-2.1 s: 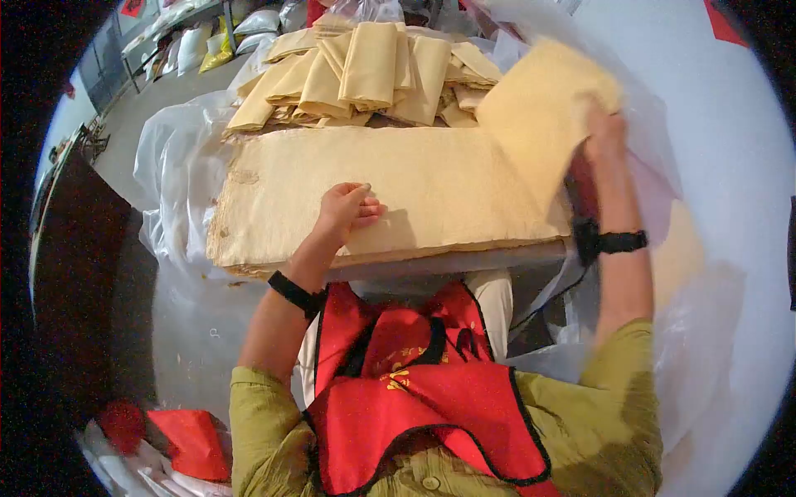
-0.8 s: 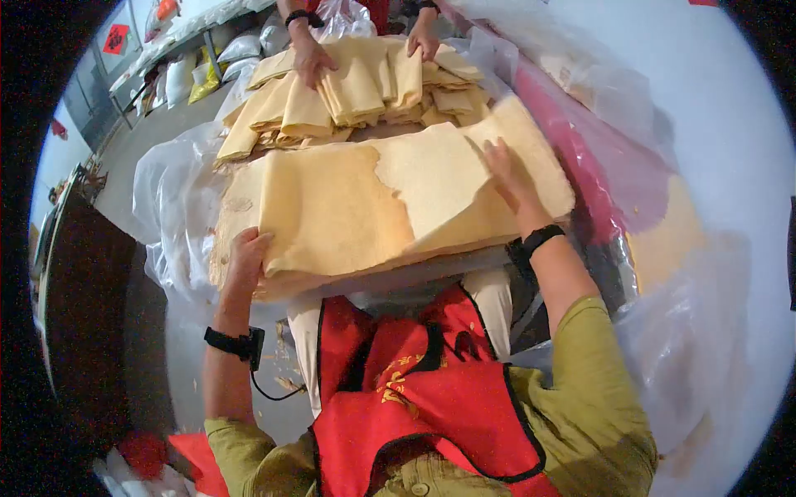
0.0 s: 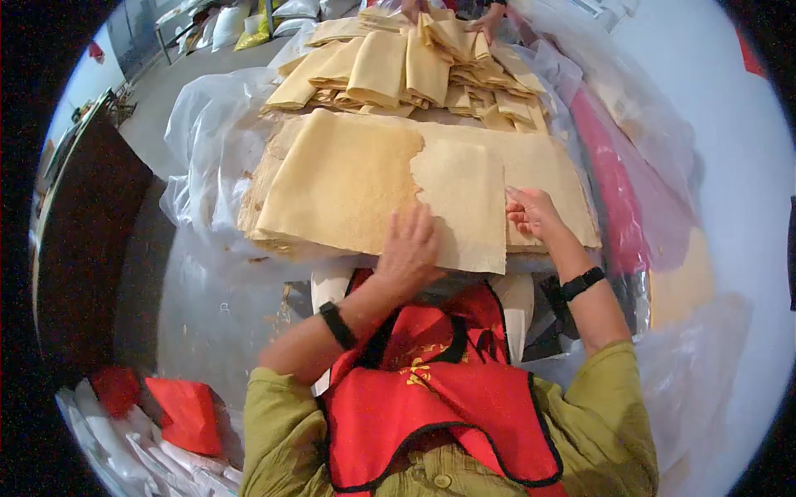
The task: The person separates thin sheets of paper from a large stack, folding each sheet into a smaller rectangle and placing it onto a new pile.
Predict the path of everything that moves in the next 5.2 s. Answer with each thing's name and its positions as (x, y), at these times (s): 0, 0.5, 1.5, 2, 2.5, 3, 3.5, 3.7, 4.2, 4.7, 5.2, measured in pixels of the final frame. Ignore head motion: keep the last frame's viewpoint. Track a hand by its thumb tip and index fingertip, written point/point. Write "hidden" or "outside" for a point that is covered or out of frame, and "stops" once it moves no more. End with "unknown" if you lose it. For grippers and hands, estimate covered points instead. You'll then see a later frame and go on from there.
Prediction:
thin yellow paper sheet: (379, 189) (335, 156) (354, 190) (393, 201) (394, 203) (390, 207) (394, 218) (377, 194) (368, 66) stops
thin yellow paper sheet: hidden hidden hidden hidden hidden hidden (462, 166) (462, 166) (462, 166) (462, 166) (546, 199)
left hand: (434, 261)/(434, 223) (312, 198)/(326, 205) (307, 178)/(292, 177) (412, 211)/(406, 177) (417, 216)/(410, 188) (386, 189)/(377, 177) (351, 155)/(363, 163) (318, 132)/(333, 138) (314, 220)/(308, 209) (449, 242)/(454, 224) (462, 240)/(463, 219)
right hand: (508, 189)/(513, 199) (425, 160)/(430, 133) (368, 226)/(369, 182) (382, 225)/(377, 194) (428, 222)/(427, 201) (426, 208)/(436, 175) (421, 231)/(417, 223) (418, 228)/(419, 223) (452, 165)/(447, 159) (567, 247)/(571, 231) (593, 207)/(591, 207)

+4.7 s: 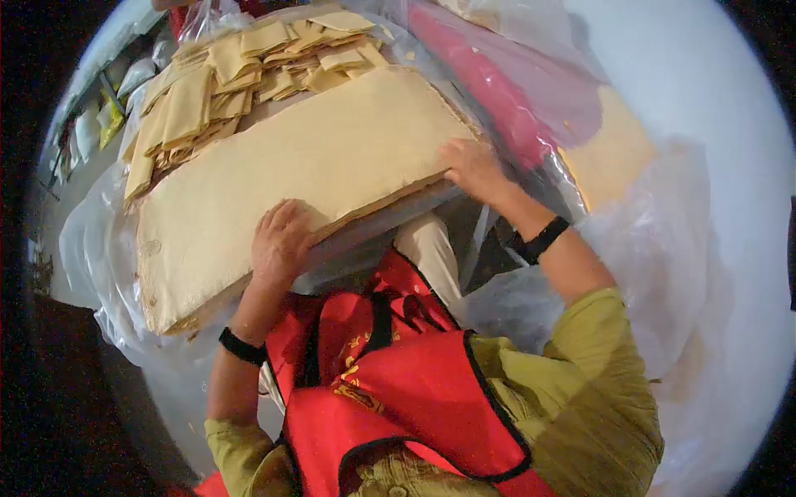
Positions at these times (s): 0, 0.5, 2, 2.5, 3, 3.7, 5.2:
thin yellow paper sheet: (298, 174) (293, 175) (255, 197) (253, 195) (238, 189) (202, 177) (293, 168)
left hand: (309, 236)/(304, 216) (316, 230)/(306, 208) (198, 282)/(208, 288) (286, 259)/(246, 235) (213, 223)/(221, 237) (216, 168)/(214, 173) (199, 278)/(211, 274)
right hand: (447, 171)/(443, 151) (456, 115)/(456, 116) (322, 181)/(326, 157) (271, 181)/(274, 173) (279, 182)/(273, 152) (275, 186)/(270, 172) (262, 248)/(259, 243)

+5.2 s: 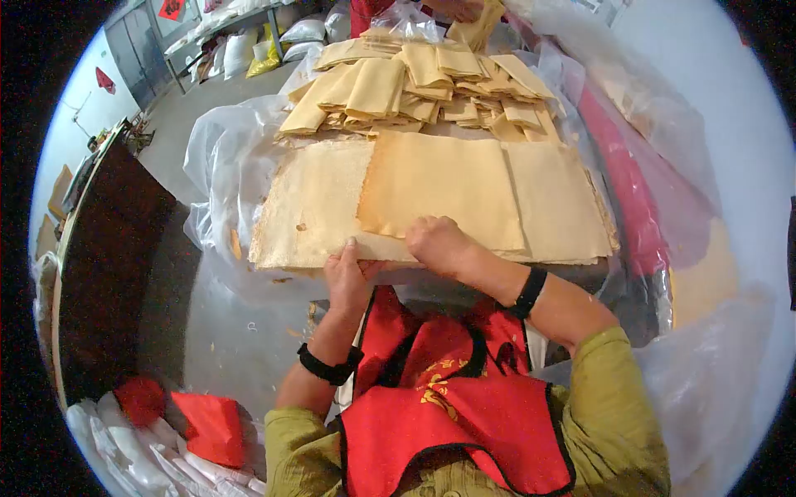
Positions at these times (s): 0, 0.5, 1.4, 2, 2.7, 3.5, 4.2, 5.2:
thin yellow paper sheet: (438, 189) (416, 200) (413, 185) (406, 196) (457, 196) (483, 194) (485, 197) (434, 169)
left hand: (352, 240)/(364, 243) (372, 234)/(374, 248) (381, 242)/(383, 240) (373, 245)/(371, 237) (435, 256)/(438, 228) (510, 217)/(503, 185) (490, 212)/(486, 189) (396, 147)/(401, 151)
right hand: (421, 245)/(421, 241) (421, 253)/(420, 247) (310, 201)/(328, 193) (410, 212)/(415, 187) (490, 199)/(493, 180) (473, 222)/(470, 195) (510, 228)/(516, 204) (484, 205)/(483, 210)

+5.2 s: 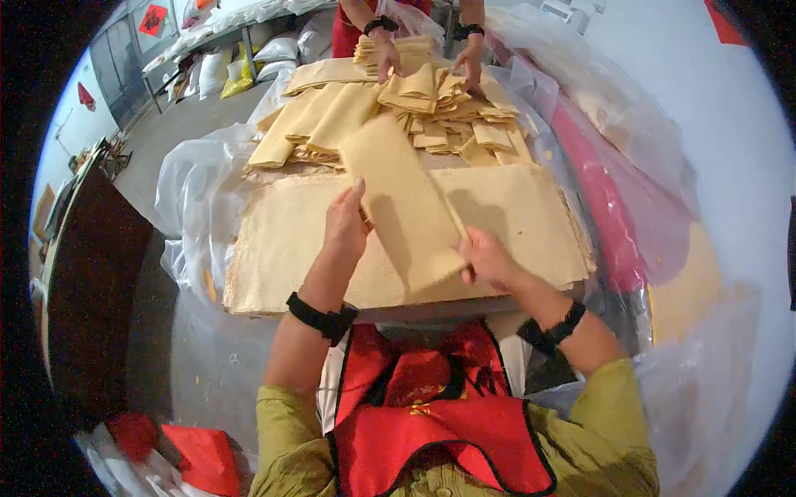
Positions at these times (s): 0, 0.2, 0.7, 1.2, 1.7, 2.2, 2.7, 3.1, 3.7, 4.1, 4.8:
thin yellow paper sheet: (402, 205) (398, 112) (417, 125) (417, 125) hidden hidden hidden hidden hidden hidden hidden
thin yellow paper sheet: (386, 255) (386, 255) (386, 255) (386, 255) (453, 236) (436, 234) (393, 230) (381, 231) (383, 154) (404, 237) (440, 225)
left hand: (361, 186)/(367, 189) (330, 196)/(336, 194) (443, 308)/(446, 283) (474, 293)/(471, 281) (472, 272)/(470, 269) (531, 231)/(518, 216) (373, 265)/(386, 271) (446, 307)/(447, 310) (390, 246)/(393, 231) (330, 238)/(339, 228) (395, 231)/(396, 214)
right hand: (453, 243)/(453, 247) (445, 146)/(440, 149) (556, 243)/(555, 241) (576, 276)/(578, 272) (585, 254)/(587, 251) (536, 221)/(535, 213) (458, 236)/(473, 241) (439, 226)/(443, 232) (460, 94)/(441, 94) (512, 229)/(513, 225) (441, 288)/(447, 266)

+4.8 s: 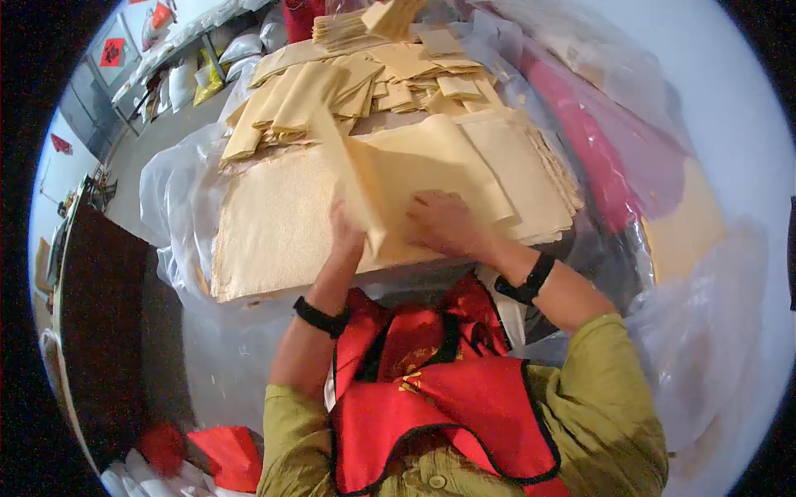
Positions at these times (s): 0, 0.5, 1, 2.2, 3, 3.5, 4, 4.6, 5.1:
thin yellow paper sheet: (410, 180) (423, 182) (407, 185) (428, 159) (431, 178) (430, 170) (418, 186) (395, 74) (370, 94)
left hand: (362, 192)/(363, 176) (417, 192)/(397, 178) (374, 193)/(343, 181) (449, 154)/(428, 128) (461, 147)/(447, 136) (427, 159)/(408, 144) (393, 170)/(398, 171) (314, 155)/(324, 156) (419, 253)/(412, 226)
right hand: (414, 241)/(418, 218) (436, 272)/(431, 255) (433, 211)/(434, 177) (443, 192)/(435, 176) (459, 159)/(444, 164) (477, 198)/(470, 174) (452, 198)/(444, 196) (431, 92)/(429, 91) (520, 146)/(518, 147)

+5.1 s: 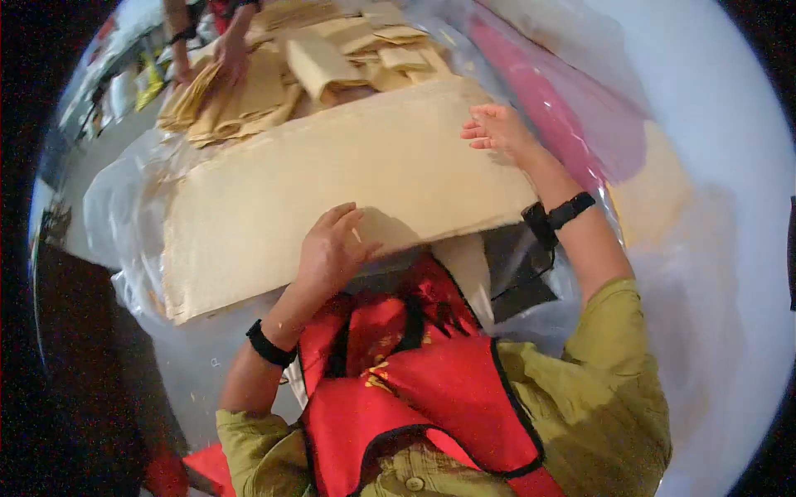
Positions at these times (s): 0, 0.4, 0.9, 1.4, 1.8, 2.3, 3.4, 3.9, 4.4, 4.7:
thin yellow paper sheet: (342, 180) (342, 180) (342, 180) (361, 174) (359, 170) (349, 174) (338, 178) (325, 170) (253, 183) (148, 186)
left hand: (371, 243)/(361, 214) (404, 245)/(398, 218) (406, 243)/(398, 217) (404, 242)/(396, 215) (417, 235)/(408, 205) (520, 191)/(499, 166) (292, 252)/(299, 255) (378, 233)/(355, 212) (193, 198)/(205, 211) (81, 187)/(76, 174)
right hand: (473, 116)/(471, 117) (526, 177)/(529, 178) (524, 195)/(533, 194) (533, 186)/(533, 168) (528, 195)/(531, 161) (519, 178)/(526, 149) (439, 170)/(445, 158) (374, 178)/(379, 180) (380, 159)/(383, 170) (374, 155)/(379, 168)

